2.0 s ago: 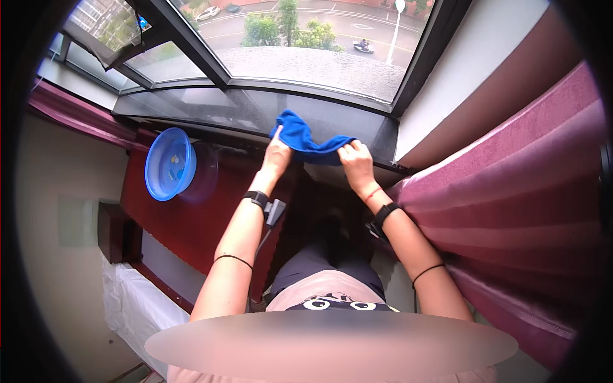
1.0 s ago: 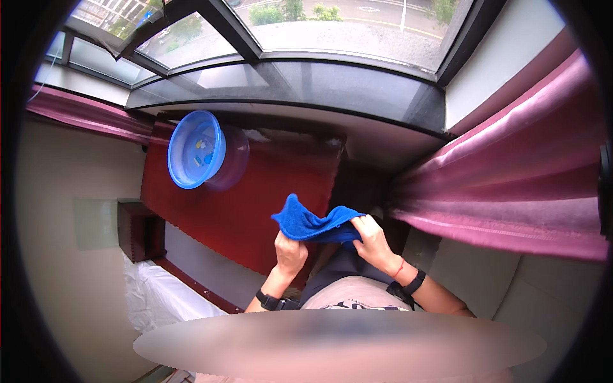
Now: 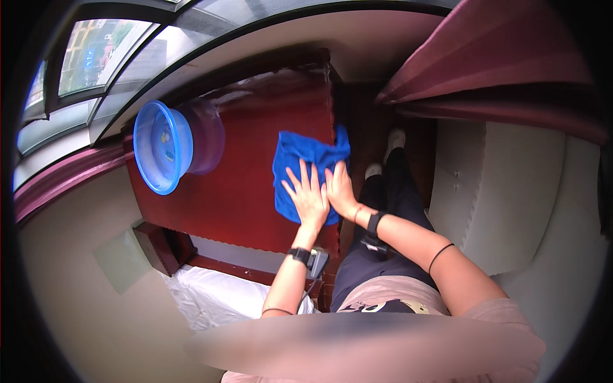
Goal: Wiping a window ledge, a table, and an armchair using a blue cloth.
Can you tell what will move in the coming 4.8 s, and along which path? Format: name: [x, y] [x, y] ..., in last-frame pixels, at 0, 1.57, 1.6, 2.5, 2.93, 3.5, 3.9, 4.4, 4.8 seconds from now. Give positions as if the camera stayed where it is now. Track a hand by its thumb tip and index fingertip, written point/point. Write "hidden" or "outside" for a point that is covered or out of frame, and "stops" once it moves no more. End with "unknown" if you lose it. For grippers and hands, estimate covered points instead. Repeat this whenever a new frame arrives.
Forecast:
blue cloth: [308, 172] [449, 205] [459, 204] [523, 213] [519, 209] [489, 212] [520, 193] [489, 207] [489, 207]
left hand: [324, 185]/[311, 166] [420, 166]/[429, 158] [433, 164]/[442, 157] [494, 177]/[501, 180] [509, 193]/[516, 188] [477, 201]/[489, 194] [501, 178]/[516, 173] [455, 185]/[440, 178] [516, 188]/[513, 178]
right hand: [325, 172]/[331, 165] [438, 223]/[444, 226] [448, 221]/[453, 225] [554, 247]/[556, 248] [504, 214]/[514, 213] [486, 207]/[495, 209] [512, 190]/[522, 192] [459, 237]/[473, 231] [442, 269]/[449, 264]

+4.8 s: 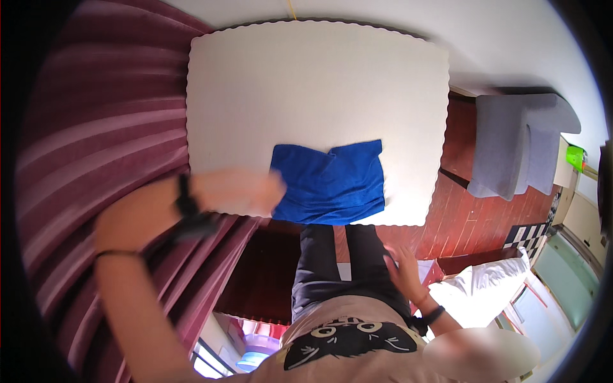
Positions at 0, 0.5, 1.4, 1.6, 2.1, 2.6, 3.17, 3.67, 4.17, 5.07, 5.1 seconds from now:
blue cloth: [329, 184] [328, 180] [298, 169] [287, 142] [277, 193] [270, 171] [268, 178] [268, 178] [268, 178] [265, 177] [262, 177]
left hand: [267, 219]/[261, 215] [317, 177]/[310, 159] [295, 166]/[283, 141] [282, 135]/[269, 110] [268, 196]/[252, 177] [273, 148]/[266, 127] [297, 243]/[302, 228] [298, 235]/[303, 220] [296, 234]/[301, 216] [242, 174]/[239, 166] [239, 166]/[236, 158]
right hand: [386, 261]/[387, 248] [338, 164]/[342, 144] [309, 167]/[310, 143] [295, 131]/[298, 104] [294, 205]/[279, 186] [373, 282]/[371, 266] [396, 287]/[383, 277] [382, 263]/[382, 256] [400, 270]/[391, 264] [317, 161]/[312, 154] [310, 154]/[305, 147]

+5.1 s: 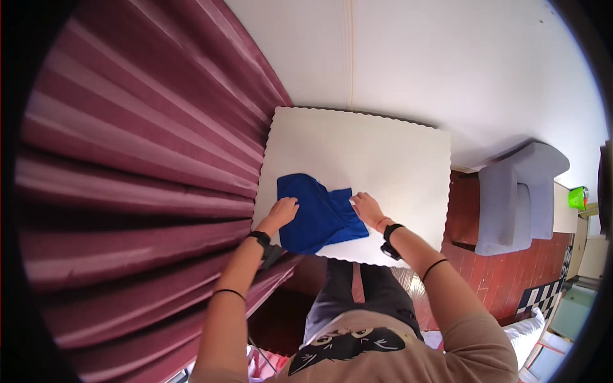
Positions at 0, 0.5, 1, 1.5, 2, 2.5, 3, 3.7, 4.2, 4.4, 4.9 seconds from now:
blue cloth: [318, 214] [311, 182] [284, 206] [307, 148] [390, 187] [402, 243] [415, 214] [420, 220] [423, 174] [425, 161] [421, 156]
left hand: [298, 206]/[296, 200] [305, 182]/[298, 165] [281, 221]/[272, 207] [299, 149]/[292, 134] [391, 197]/[393, 176] [391, 264]/[396, 246] [408, 217]/[410, 198] [403, 221]/[406, 199] [413, 176]/[413, 156] [418, 160]/[417, 142] [401, 160]/[391, 144]
right hand: [354, 206]/[351, 200] [325, 175]/[333, 155] [286, 219]/[280, 206] [319, 136]/[324, 119] [413, 195]/[424, 182] [415, 253]/[429, 244] [421, 217]/[437, 208] [421, 212]/[428, 210] [428, 156]/[432, 159] [429, 142]/[436, 143] [416, 143]/[419, 130]

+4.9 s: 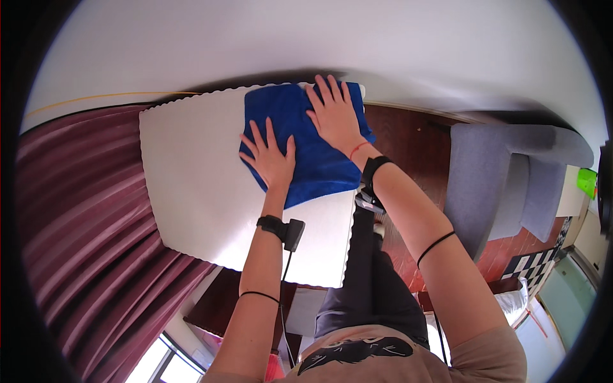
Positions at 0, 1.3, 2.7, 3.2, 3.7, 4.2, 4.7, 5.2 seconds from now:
blue cloth: [306, 142] [366, 155] hidden hidden [564, 203] [535, 133] [542, 139] [547, 145]
right hand: [309, 110]/[311, 87] [406, 157]/[421, 148] unknown

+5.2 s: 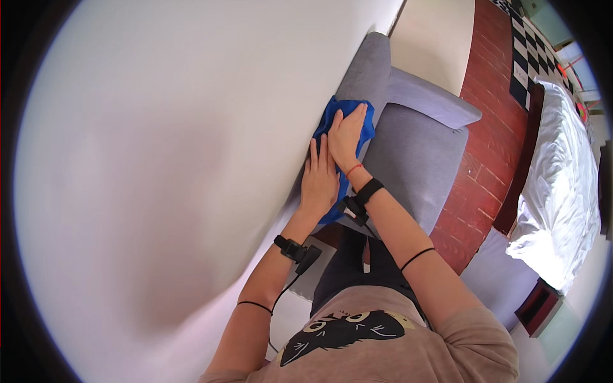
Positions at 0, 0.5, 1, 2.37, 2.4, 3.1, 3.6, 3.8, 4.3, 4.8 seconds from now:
blue cloth: [340, 148] [340, 128] [355, 105] [349, 103] [354, 95] [322, 210] [338, 165] [337, 197] [374, 234] [368, 215]
left hand: [338, 174]/[331, 144] [339, 167]/[345, 137] [342, 163]/[345, 132] [339, 154]/[344, 122] [344, 142]/[349, 110] [314, 248]/[315, 230] [322, 203]/[326, 182] [326, 225]/[328, 212] [359, 257]/[356, 248] [356, 231]/[350, 230]
right hand: [337, 111]/[361, 105] [349, 72]/[355, 71] [382, 44]/[388, 47] [347, 91]/[364, 81] [351, 73]/[370, 64] [323, 207]/[331, 195] [332, 160]/[340, 150] [335, 195]/[341, 188] [383, 232]/[389, 228] [353, 206]/[357, 203]

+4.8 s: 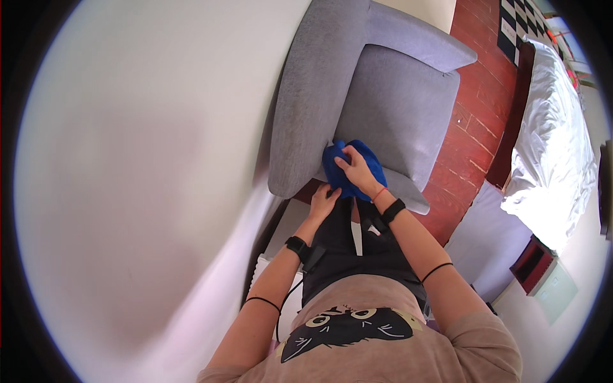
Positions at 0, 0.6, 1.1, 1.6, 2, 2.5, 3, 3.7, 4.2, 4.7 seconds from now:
blue cloth: [352, 169] [423, 217] [380, 187] [395, 188] [386, 186] [343, 178] [386, 189] [356, 178] [394, 196] [394, 201]
left hand: [340, 189]/[333, 188] [414, 237]/[410, 228] [337, 191]/[325, 190] [412, 206]/[393, 201] [384, 192]/[369, 189] [330, 172]/[309, 178] [387, 190]/[375, 187] [361, 174]/[325, 187] [375, 205]/[366, 202] [387, 219]/[391, 208]
right hand: [334, 160]/[338, 156] [442, 213]/[438, 202] [378, 165]/[376, 149] [415, 199]/[408, 186] [393, 184]/[385, 174] [347, 176]/[343, 159] [395, 186]/[389, 175] [369, 169]/[365, 166] [409, 186]/[409, 184] [405, 194]/[397, 185]

